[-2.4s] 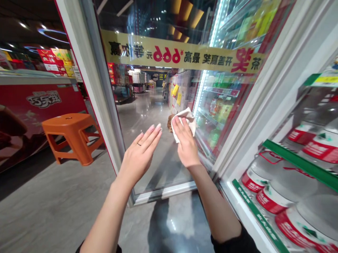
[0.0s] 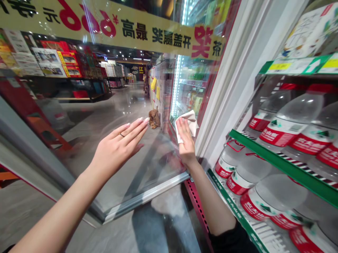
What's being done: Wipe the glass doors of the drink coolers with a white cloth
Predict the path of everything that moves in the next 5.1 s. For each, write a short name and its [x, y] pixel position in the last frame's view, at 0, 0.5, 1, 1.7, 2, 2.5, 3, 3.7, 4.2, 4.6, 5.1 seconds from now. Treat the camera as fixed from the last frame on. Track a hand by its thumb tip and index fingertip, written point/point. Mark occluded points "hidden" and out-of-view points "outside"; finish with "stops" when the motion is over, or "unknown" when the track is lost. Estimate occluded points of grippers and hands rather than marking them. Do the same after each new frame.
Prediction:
white cloth: [186, 126] [198, 123] [198, 122] [192, 136] [182, 127] [171, 133] [165, 136] [151, 145] [126, 146] [114, 146] [101, 155]
glass cooler door with yellow banner: [129, 95] [128, 94] [126, 93] [128, 93] [129, 89] [129, 91] [129, 90] [111, 99] [106, 103] [111, 98] [121, 101]
left hand: [141, 142]/[151, 124] [141, 141]/[152, 125] [140, 141]/[152, 124] [139, 142]/[152, 125] [139, 142]/[152, 124] [140, 142]/[153, 126] [135, 146]/[147, 129] [53, 173]/[65, 157] [54, 180]/[49, 165] [56, 183]/[45, 170] [53, 188]/[46, 174]
right hand: [182, 137]/[178, 119] [191, 131]/[191, 113] [191, 129]/[191, 112] [185, 142]/[186, 125] [175, 138]/[172, 121] [166, 143]/[160, 128] [159, 146]/[151, 132] [147, 155]/[136, 142] [126, 158]/[103, 148] [113, 161]/[86, 149] [98, 169]/[70, 158]

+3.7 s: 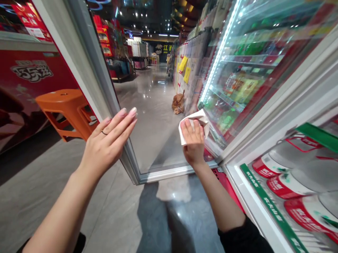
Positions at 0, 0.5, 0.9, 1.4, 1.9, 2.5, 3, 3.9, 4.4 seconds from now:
white cloth: [194, 126] [172, 123] [164, 120] [150, 127] [154, 127] [153, 129] [158, 129] [156, 141] [154, 151]
glass cooler door with yellow banner: [182, 63] [176, 67] [182, 61] [188, 68] [186, 67] [183, 62] [168, 87] [169, 92] [167, 102]
left hand: [120, 134]/[138, 120] [119, 140]/[124, 125] [119, 143]/[120, 129] [116, 147]/[119, 133] [115, 148]/[118, 130] [119, 147]/[118, 128] [123, 145]/[122, 122] [127, 151]/[133, 137] [128, 152]/[130, 136]
right hand: [187, 136]/[180, 120] [168, 135]/[154, 120] [158, 135]/[143, 118] [146, 140]/[128, 124] [150, 140]/[132, 126] [149, 143]/[133, 130] [154, 142]/[139, 127] [151, 152]/[136, 145] [153, 159]/[137, 150]

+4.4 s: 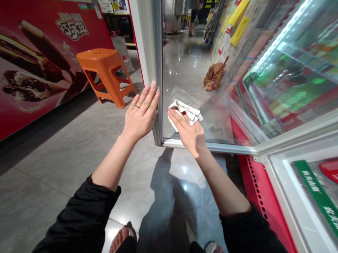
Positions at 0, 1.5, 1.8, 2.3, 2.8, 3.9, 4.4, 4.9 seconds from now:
white cloth: [184, 115] [183, 129] [180, 135] [179, 137] [178, 141] [178, 138] [181, 129] [186, 117]
glass cooler door with yellow banner: [227, 32] [213, 56] [212, 56] [210, 63] [209, 68] [212, 62] [217, 49] [231, 27]
left hand: [156, 109]/[160, 91] [158, 121]/[160, 106] [157, 123]/[160, 109] [155, 127]/[160, 115] [154, 131]/[160, 121] [155, 131]/[160, 120] [155, 131]/[162, 121] [156, 116]/[165, 97]
right hand: [180, 124]/[165, 109] [179, 137]/[166, 128] [179, 142]/[166, 135] [178, 143]/[165, 136] [176, 147]/[166, 141] [178, 146]/[165, 137] [180, 137]/[166, 126] [183, 129]/[168, 115]

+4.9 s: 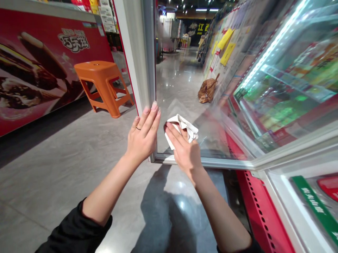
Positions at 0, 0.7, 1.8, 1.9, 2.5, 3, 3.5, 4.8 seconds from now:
white cloth: [181, 131] [199, 120] [234, 120] [228, 111] [232, 109] [255, 114] [280, 121] [238, 118]
glass cooler door with yellow banner: [222, 49] [256, 4] outside outside [263, 6] [255, 18] [238, 29] [249, 22]
left hand: [150, 129]/[160, 110] [148, 124]/[158, 105] [175, 130]/[206, 111] [175, 131]/[206, 113] [174, 129]/[204, 111] [194, 127]/[224, 102] [205, 126]/[232, 96] [197, 114]/[205, 80]
right hand: [179, 142]/[163, 128] [191, 133]/[184, 109] [215, 131]/[219, 108] [210, 128]/[208, 104] [215, 126]/[212, 102] [230, 125]/[238, 101] [244, 126]/[283, 103] [226, 127]/[224, 109]

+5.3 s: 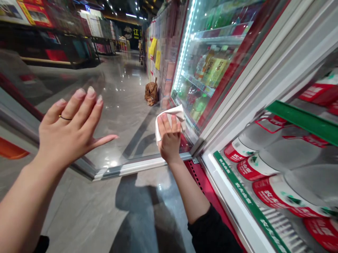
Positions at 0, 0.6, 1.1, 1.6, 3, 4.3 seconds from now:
white cloth: [171, 122] [188, 118] [203, 118] [209, 102] [147, 137] [114, 108]
glass cooler door with yellow banner: [124, 49] [121, 48] [127, 51] [127, 52] [117, 56] [102, 37]
left hand: [117, 135]/[100, 100] [118, 129]/[104, 93] [117, 133]/[100, 95] [115, 133]/[101, 96] [117, 131]/[115, 106] [49, 138]/[30, 122]
right hand: [162, 133]/[157, 118] [178, 126]/[181, 110] [192, 121]/[196, 106] [190, 107]/[199, 88] [140, 142]/[126, 135] [108, 119]/[75, 94]

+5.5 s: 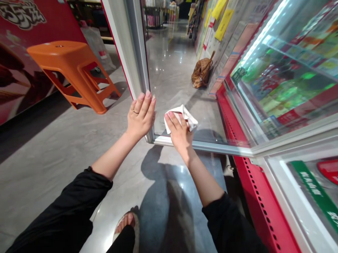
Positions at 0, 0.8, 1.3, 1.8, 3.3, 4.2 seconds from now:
white cloth: [181, 119] [188, 128] [181, 129] [187, 116] [258, 121] [280, 126]
glass cooler door with yellow banner: [211, 32] [208, 39] [207, 39] [207, 28] [246, 18] [262, 2]
left hand: [151, 114]/[155, 98] [150, 120]/[157, 110] [152, 120]/[156, 109] [157, 122]/[168, 113] [196, 122]/[217, 104] [195, 122]/[218, 108]
right hand: [176, 129]/[163, 115] [189, 134]/[174, 128] [184, 136]/[170, 130] [185, 124]/[169, 117] [236, 130]/[234, 114] [255, 130]/[260, 116]

